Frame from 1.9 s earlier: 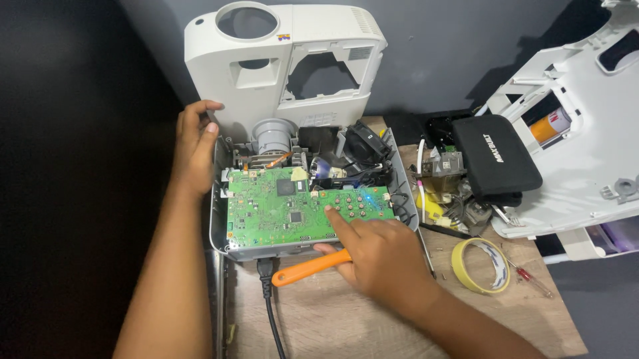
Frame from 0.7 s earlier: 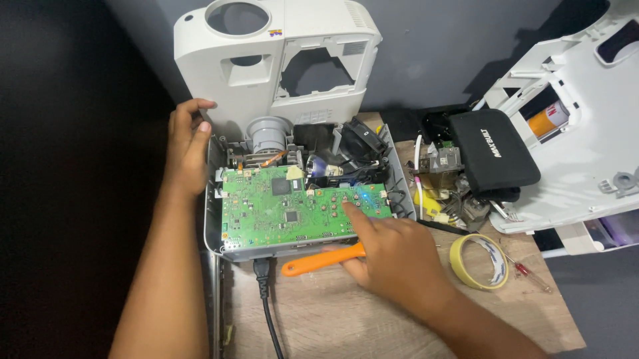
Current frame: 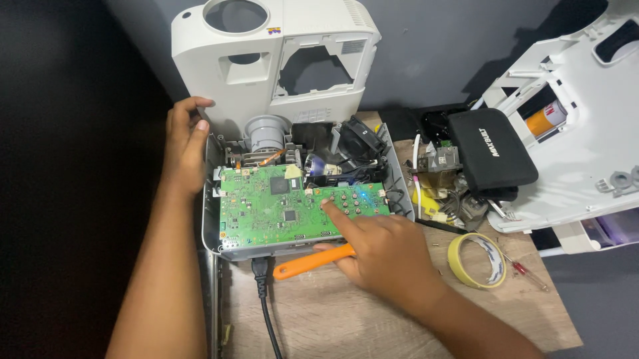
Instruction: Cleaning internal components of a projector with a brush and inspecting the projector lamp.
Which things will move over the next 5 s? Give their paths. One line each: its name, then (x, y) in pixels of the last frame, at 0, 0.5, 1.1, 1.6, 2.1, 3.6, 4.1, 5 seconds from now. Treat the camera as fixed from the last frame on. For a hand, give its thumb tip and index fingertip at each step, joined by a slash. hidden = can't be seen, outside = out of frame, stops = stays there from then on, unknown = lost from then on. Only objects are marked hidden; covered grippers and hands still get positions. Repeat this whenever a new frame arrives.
black power cord: (263, 293) (263, 293) (263, 293) (263, 293) (263, 293) (263, 293) (258, 282) (258, 276)
left hand: (202, 126)/(208, 105) (203, 126)/(208, 105) (203, 125)/(207, 104) (204, 126)/(208, 108) (204, 128)/(198, 117) (273, 306)/(240, 325) (269, 290)/(245, 306) (268, 285)/(248, 301)
right hand: (320, 249)/(327, 205) (340, 255)/(326, 206) (337, 256)/(325, 206) (344, 255)/(326, 205) stops

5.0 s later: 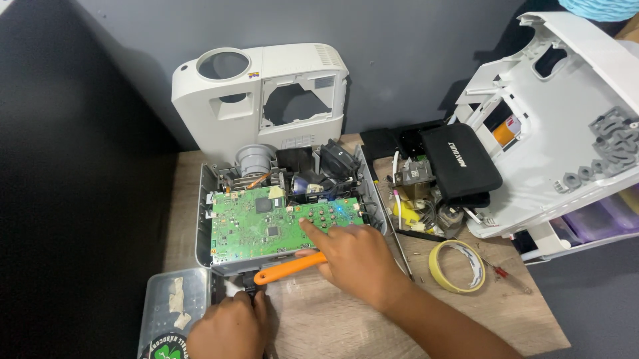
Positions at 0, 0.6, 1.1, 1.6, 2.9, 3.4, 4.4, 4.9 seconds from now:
orange-handled paintbrush: (304, 263) (302, 263) (303, 263) (304, 262) (306, 261) (307, 259) (601, 341) outside
black power cord: (251, 288) (252, 289) (252, 289) (254, 288) (253, 288) (263, 304) (550, 257) (594, 272)
left hand: (261, 297)/(243, 313) (261, 297)/(242, 315) (261, 297)/(245, 314) (261, 300)/(246, 315) (258, 295)/(249, 314) (271, 317)/(260, 335) (381, 279)/(358, 255) (331, 253)/(298, 226)
right hand: (325, 263)/(304, 221) (327, 261)/(305, 221) (322, 260)/(305, 222) (324, 262)/(306, 222) (332, 262)/(306, 222) (333, 265)/(306, 221) (573, 302)/(569, 285) (614, 296)/(606, 275)

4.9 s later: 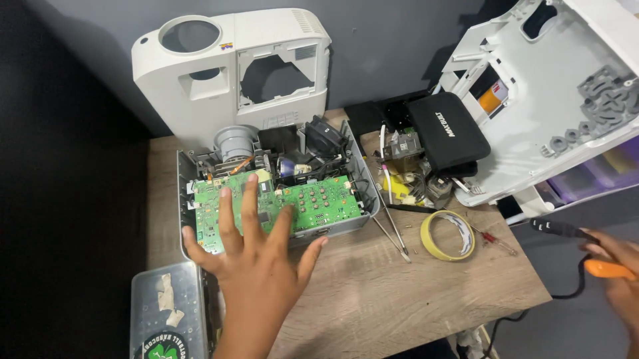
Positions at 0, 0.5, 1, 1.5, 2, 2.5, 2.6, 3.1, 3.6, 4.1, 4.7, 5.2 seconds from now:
orange-handled paintbrush: (614, 270) (596, 268) (577, 275) (544, 284) (527, 263) (506, 238) (509, 234) (517, 230) (549, 241) (456, 279) (356, 290) (357, 289)
black power cord: (571, 231) (558, 228) (548, 233) (547, 245) (535, 230) (543, 308) (541, 312) (541, 312) (519, 263) stops
left hand: (325, 236)/(288, 211) (334, 236)/(288, 210) (340, 254)/(296, 227) (358, 292)/(322, 259) (344, 289)/(318, 263) (346, 293)/(322, 264) (347, 293)/(322, 265) (330, 252)/(291, 224) (332, 233)/(293, 209) (344, 262)/(285, 198) (221, 151)/(198, 157) (170, 138)/(170, 158)
right hand: (589, 252)/(581, 233) (576, 252)/(570, 233) (577, 272)/(562, 248) (552, 285)/(552, 267) (530, 253)/(551, 268) (506, 247)/(524, 243) (512, 244)/(522, 241) (509, 232)/(521, 251) (556, 245)/(554, 242) (468, 286)/(452, 262) (360, 295)/(362, 283) (356, 248)/(348, 240)

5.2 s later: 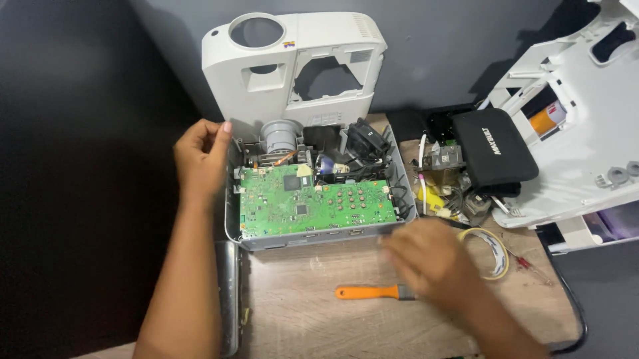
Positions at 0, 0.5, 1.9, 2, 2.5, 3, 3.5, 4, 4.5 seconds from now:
left hand: (227, 126)/(224, 145) (239, 137)/(232, 129) (247, 142)/(229, 126) stops
right hand: (389, 253)/(383, 244) (368, 161)/(367, 157) (369, 167)/(371, 163) (369, 167)/(371, 163) (379, 167)/(373, 163) (379, 168)/(371, 163) (379, 168)/(372, 163) (378, 167)/(373, 159) (372, 163)/(368, 156)

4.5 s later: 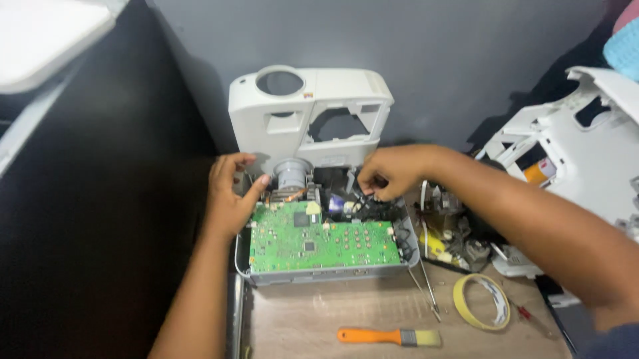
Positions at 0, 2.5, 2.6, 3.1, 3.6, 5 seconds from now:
projector lamp bulb with black wires: (339, 205) (457, 195) (451, 199) (456, 182) (430, 202) (357, 246)
left hand: (265, 178)/(251, 160) (462, 76)/(414, 94) (441, 163)/(408, 162) (503, 341)/(505, 293) (494, 333)/(494, 288) (388, 261)/(361, 215)
right hand: (377, 202)/(374, 195) (477, 193)/(493, 196) (472, 194)/(486, 197) (484, 194)/(493, 202) (460, 206)/(473, 211) (425, 240)/(426, 226)

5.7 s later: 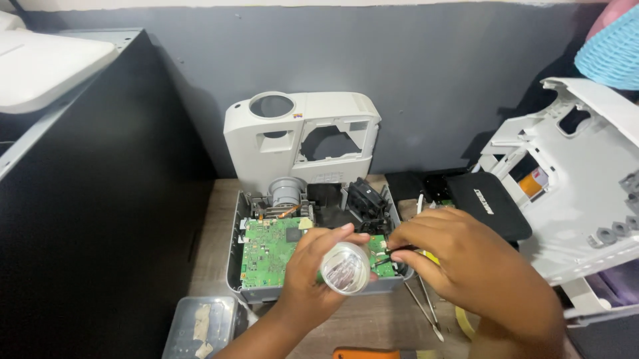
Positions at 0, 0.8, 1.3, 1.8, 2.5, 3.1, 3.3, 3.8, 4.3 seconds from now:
projector lamp bulb with black wires: (345, 268) (353, 272) (354, 281) (358, 283) (360, 288) (357, 279) (358, 280) (359, 281) (358, 275)
left hand: (375, 275)/(351, 228) (375, 278)/(356, 233) (360, 273)/(354, 243) (380, 292)/(360, 248) (378, 294)/(363, 254) (362, 278)/(356, 246) (367, 275)/(358, 247) (373, 282)/(359, 247) (376, 279)/(357, 239)

